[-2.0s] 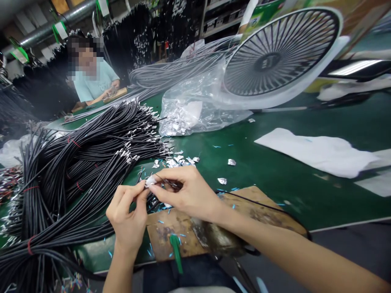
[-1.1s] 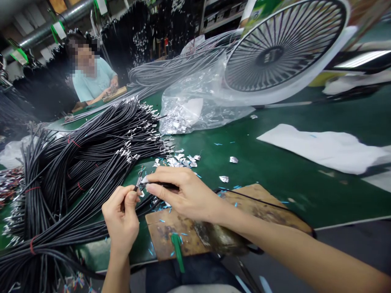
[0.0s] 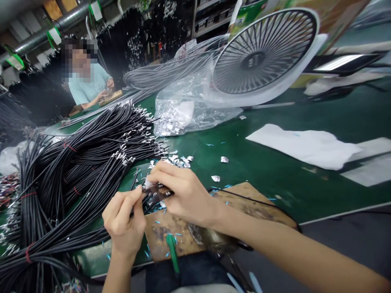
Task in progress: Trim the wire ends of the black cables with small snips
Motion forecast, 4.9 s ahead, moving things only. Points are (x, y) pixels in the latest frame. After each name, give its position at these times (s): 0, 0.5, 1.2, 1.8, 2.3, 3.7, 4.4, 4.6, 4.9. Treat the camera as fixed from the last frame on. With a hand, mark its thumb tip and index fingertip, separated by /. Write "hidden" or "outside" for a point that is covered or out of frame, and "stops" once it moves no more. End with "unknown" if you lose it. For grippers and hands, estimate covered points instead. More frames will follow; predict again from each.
small dark snips: (160, 192) (149, 206) (155, 188) (159, 188) (163, 183) (155, 182) (152, 201) (155, 192) (157, 193)
black cable: (141, 193) (137, 200) (128, 189) (128, 189) (134, 192) (129, 194) (132, 195) (125, 196) (127, 196)
left hand: (137, 197)/(145, 190) (135, 191)/(141, 202) (130, 189)/(130, 194) (132, 189)/(132, 195) (139, 193)/(139, 193) (131, 194)/(132, 195) (133, 194)/(135, 197) (127, 195)/(128, 202) (130, 195)/(129, 202)
right hand: (156, 182)/(148, 189) (151, 191)/(146, 198) (137, 186)/(133, 187) (141, 183)/(134, 183) (139, 187)/(145, 191) (137, 183)/(133, 179) (141, 199)/(142, 200) (139, 190)/(132, 184) (139, 190)/(133, 191)

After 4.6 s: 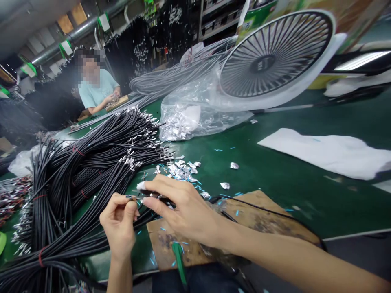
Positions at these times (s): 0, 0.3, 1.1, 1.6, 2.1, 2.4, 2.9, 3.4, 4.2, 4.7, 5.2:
small dark snips: (160, 198) (163, 199) (164, 198) (157, 204) (171, 193) (169, 191) (171, 197) (172, 207) (165, 182) (166, 194) (168, 195)
black cable: (131, 200) (132, 200) (139, 201) (140, 207) (143, 201) (139, 201) (137, 205) (136, 202) stops
left hand: (133, 199)/(134, 206) (135, 200)/(134, 207) (142, 201)/(145, 205) (146, 204)/(151, 221) (143, 203)/(149, 204) (140, 202)/(144, 202) (136, 199)/(142, 200) (140, 200)/(147, 205) (135, 203)/(138, 201) stops
right hand: (144, 195)/(138, 189) (145, 195)/(138, 196) (147, 196)/(145, 201) (155, 199)/(148, 203) (151, 195)/(143, 189) (155, 193)/(143, 186) (156, 192)/(142, 186) (152, 196)/(140, 192) (151, 183)/(142, 172) (148, 192)/(142, 200) (148, 194)/(142, 201)

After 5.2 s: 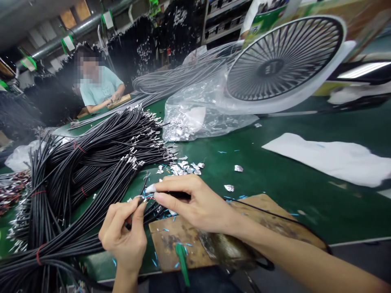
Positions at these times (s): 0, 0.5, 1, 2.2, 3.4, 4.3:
small dark snips: (175, 195) (175, 195) (176, 194) (172, 175) (171, 181) (173, 188)
left hand: (139, 205)/(142, 201) (137, 205)/(138, 202) (130, 199)/(141, 221) (146, 199)/(148, 195) (142, 202)/(148, 210) (143, 201)/(150, 212)
right hand: (154, 194)/(147, 201) (154, 189)/(146, 195) (156, 188)/(152, 200) (155, 186)/(167, 188) (150, 192)/(161, 195) (153, 187)/(160, 198)

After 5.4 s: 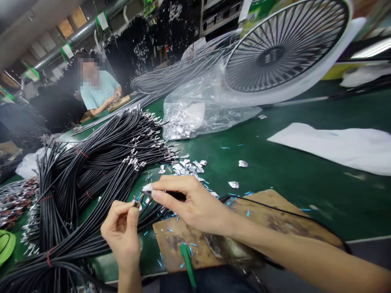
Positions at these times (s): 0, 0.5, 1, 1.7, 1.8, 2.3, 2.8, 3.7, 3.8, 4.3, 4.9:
black cable: (134, 206) (136, 205) (137, 205) (137, 204) (137, 204) (137, 204) (138, 205) (137, 205) (135, 208) (144, 208) (144, 204)
left hand: (133, 207)/(139, 209) (136, 206)/(140, 206) (136, 206)/(140, 206) (137, 206)/(140, 206) (137, 205)/(140, 206) (137, 204)/(142, 213) (140, 206)/(144, 210) (133, 199)/(138, 224) (132, 199)/(137, 224) (144, 203)/(147, 215) (146, 204)/(149, 212)
right hand: (151, 190)/(147, 202) (151, 193)/(147, 206) (150, 192)/(144, 200) (150, 193)/(145, 201) (151, 193)/(144, 201) (151, 192)/(143, 198) (152, 192)/(144, 201) (153, 194)/(149, 205) (152, 194)/(150, 209) (150, 198)/(156, 201) (153, 197)/(157, 200)

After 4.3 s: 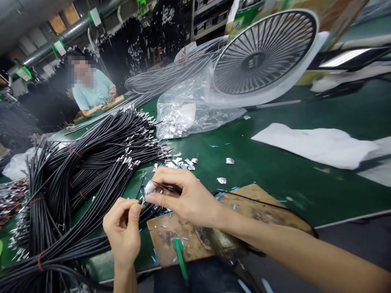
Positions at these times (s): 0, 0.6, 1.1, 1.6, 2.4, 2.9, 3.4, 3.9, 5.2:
small dark snips: (167, 189) (162, 189) (157, 178) (157, 174) (162, 175) (162, 179) (157, 177) (162, 178) (162, 175)
black cable: (138, 206) (138, 202) (139, 203) (138, 200) (140, 198) (138, 200) (137, 201) (138, 196) (139, 198)
left hand: (138, 201)/(141, 213) (140, 202)/(143, 210) (139, 203)/(144, 209) (144, 196)/(143, 202) (135, 197)/(142, 212) (139, 196)/(143, 202) (137, 192)/(143, 201) (136, 195)/(141, 204) (135, 196)/(144, 204)
right hand: (143, 196)/(149, 198) (147, 194)/(151, 197) (139, 196)/(153, 194) (144, 190)/(155, 188) (142, 183)/(153, 187) (144, 188)/(154, 191) (145, 192)/(153, 193) (142, 179)/(153, 186) (144, 181)/(152, 188)

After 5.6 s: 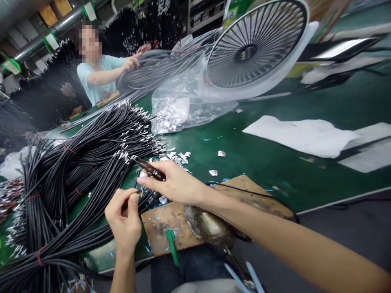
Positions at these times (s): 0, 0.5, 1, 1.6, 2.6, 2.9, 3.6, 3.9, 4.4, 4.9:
small dark snips: (150, 169) (148, 188) (153, 181) (151, 185) (150, 177) (150, 182) (158, 178) (158, 182) stops
black cable: (136, 193) (134, 196) (131, 196) (136, 194) (133, 199) (133, 202) (131, 196) stops
left hand: (134, 193)/(140, 193) (132, 190)/(141, 206) (130, 192)/(136, 212) (132, 191)/(139, 209) (133, 201)/(137, 201) (133, 198)/(141, 204) (126, 196)/(136, 210) (129, 195)/(138, 205) (133, 197)/(139, 202) (134, 198)/(139, 198)
right hand: (139, 178)/(152, 185) (144, 188)/(145, 194) (133, 184)/(142, 190) (153, 180)/(147, 189) (138, 186)/(148, 190) (140, 197)/(146, 202) (143, 178)/(146, 189) (145, 183)/(149, 196) (145, 184)/(145, 192) (149, 185)/(152, 195)

